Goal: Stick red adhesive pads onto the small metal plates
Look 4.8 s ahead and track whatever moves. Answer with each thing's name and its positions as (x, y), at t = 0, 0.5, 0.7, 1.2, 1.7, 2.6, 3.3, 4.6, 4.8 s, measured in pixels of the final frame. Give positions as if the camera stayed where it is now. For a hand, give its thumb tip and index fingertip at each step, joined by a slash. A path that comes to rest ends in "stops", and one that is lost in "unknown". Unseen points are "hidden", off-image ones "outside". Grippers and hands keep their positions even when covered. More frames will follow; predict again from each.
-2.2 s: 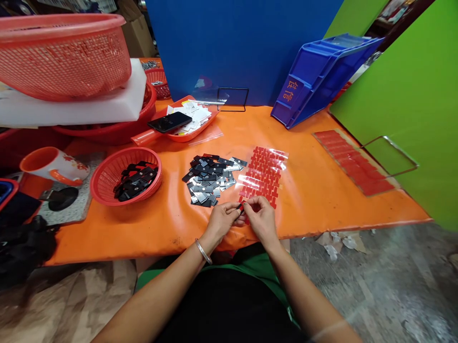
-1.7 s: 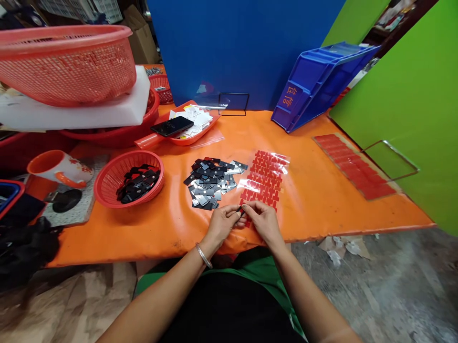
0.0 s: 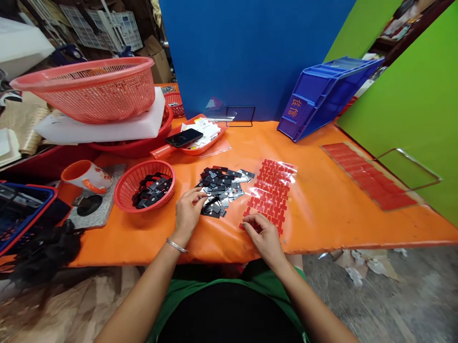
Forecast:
small dark metal plate: (204, 195) (228, 222) (222, 218) (218, 225) (222, 225) (255, 207) (254, 206) (251, 223) (251, 223)
left hand: (206, 196)/(208, 196) (225, 216)/(223, 215) (223, 223)/(223, 220) (217, 227)/(219, 225) (216, 225)/(220, 224) (258, 209)/(254, 210) (257, 209)/(254, 209) (255, 231)/(257, 221) (256, 231)/(257, 222)
right hand: (244, 222)/(243, 223) (233, 227)/(232, 233) (221, 241)/(220, 237) (226, 233)/(219, 221) (231, 231)/(224, 220) (267, 215)/(264, 215) (276, 210)/(278, 211) (255, 223)/(258, 222) (256, 224)/(258, 222)

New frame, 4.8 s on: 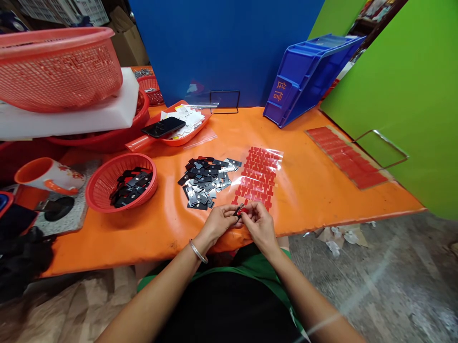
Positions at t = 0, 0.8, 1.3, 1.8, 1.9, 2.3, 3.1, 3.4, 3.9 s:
small dark metal plate: (238, 212) (241, 211) (241, 212) (243, 214) (242, 214) (216, 194) hidden hidden hidden
left hand: (243, 219)/(244, 210) (243, 213)/(243, 209) (245, 213)/(244, 210) (246, 214)/(246, 211) (247, 214)/(247, 212) (211, 198)/(215, 191) (197, 201)/(193, 194) (188, 196)/(188, 192) (184, 192)/(187, 189)
right hand: (243, 212)/(245, 210) (248, 207)/(246, 210) (245, 207)/(246, 211) (246, 208)/(245, 214) (246, 206)/(246, 215) (243, 207)/(242, 209) (230, 216)/(228, 218) (232, 217)/(228, 219) (237, 218)/(233, 220)

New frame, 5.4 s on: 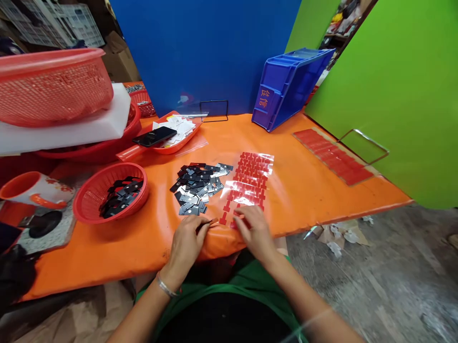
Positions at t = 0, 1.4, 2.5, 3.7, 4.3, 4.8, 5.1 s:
small dark metal plate: (207, 224) (244, 205) (240, 216) stops
left hand: (208, 223)/(211, 223) (246, 208)/(242, 208) (241, 223)/(242, 214) (244, 218)/(243, 215) stops
right hand: (238, 216)/(234, 213) (259, 211)/(259, 213) (244, 217)/(249, 216) (242, 216)/(247, 216) (247, 212)/(247, 215) stops

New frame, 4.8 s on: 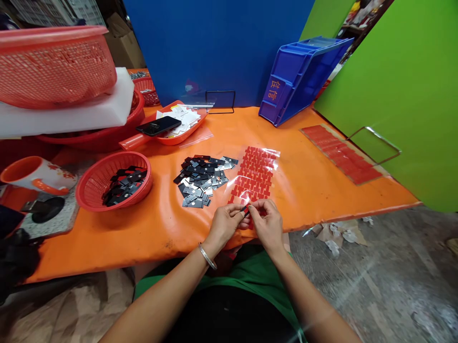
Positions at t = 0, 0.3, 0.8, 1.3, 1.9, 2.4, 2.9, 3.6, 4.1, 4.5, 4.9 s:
small dark metal plate: (245, 210) (246, 209) (246, 210) (249, 210) (196, 188) hidden hidden hidden hidden hidden hidden
small dark metal plate: hidden hidden hidden hidden hidden hidden (187, 193) (228, 208) (224, 216) (226, 215) (234, 200)
left hand: (248, 212)/(248, 209) (249, 211)/(248, 209) (249, 212)/(249, 208) (251, 213)/(252, 209) (193, 191)/(195, 185) (168, 189)/(171, 186) (187, 194)/(186, 193) (238, 216)/(237, 218) (223, 216)/(225, 216) (222, 215)/(225, 216) (237, 204)/(236, 202)
right hand: (252, 205)/(252, 208) (250, 205)/(252, 208) (250, 204)/(254, 208) (251, 202)/(252, 208) (246, 211)/(248, 209) (244, 211)/(243, 213) (239, 215)/(238, 217) (237, 227)/(229, 219) (234, 222)/(226, 209) (236, 219)/(229, 207) (273, 203)/(270, 204)

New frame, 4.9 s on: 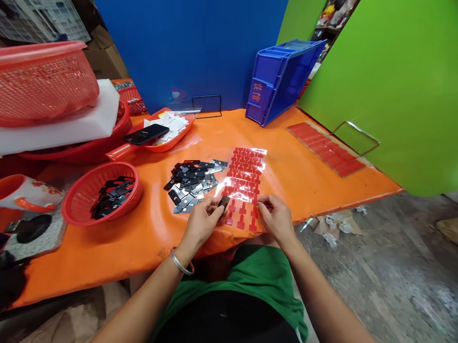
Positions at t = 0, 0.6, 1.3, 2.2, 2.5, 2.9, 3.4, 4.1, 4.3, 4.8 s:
small dark metal plate: (223, 203) (213, 194) (219, 186) (223, 210) stops
left hand: (226, 206)/(226, 204) (219, 194)/(214, 193) (223, 189)/(221, 189) (226, 215)/(225, 208) (227, 219)/(228, 211) (228, 219)/(228, 211) (229, 219)/(228, 211) (227, 214)/(228, 211) stops
right hand: (262, 202)/(259, 204) (236, 189)/(234, 191) (234, 190)/(232, 194) (229, 206)/(236, 205) (226, 212)/(232, 210) (225, 212)/(231, 211) (225, 211)/(230, 210) (230, 209)/(231, 209) stops

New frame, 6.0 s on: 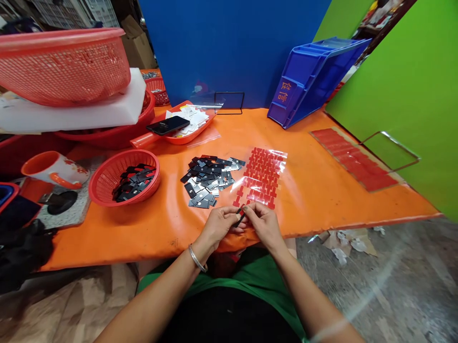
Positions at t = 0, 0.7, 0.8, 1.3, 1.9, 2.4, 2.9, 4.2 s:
small dark metal plate: (240, 214) (152, 173) hidden hidden hidden hidden hidden hidden
small dark metal plate: hidden hidden hidden (192, 201) (225, 209) (232, 209) (238, 197) (250, 181)
left hand: (245, 214)/(246, 212) (149, 176)/(153, 171) (138, 178)/(140, 170) (197, 201)/(192, 199) (221, 207)/(217, 206) (232, 211)/(228, 213) (239, 200)/(238, 199) (252, 184)/(252, 184)
right hand: (244, 206)/(245, 214) (239, 212)/(239, 217) (237, 212)/(235, 216) (224, 215)/(221, 218) (228, 211)/(225, 213) (239, 208)/(237, 212) (268, 189)/(264, 191) (271, 184)/(274, 185)

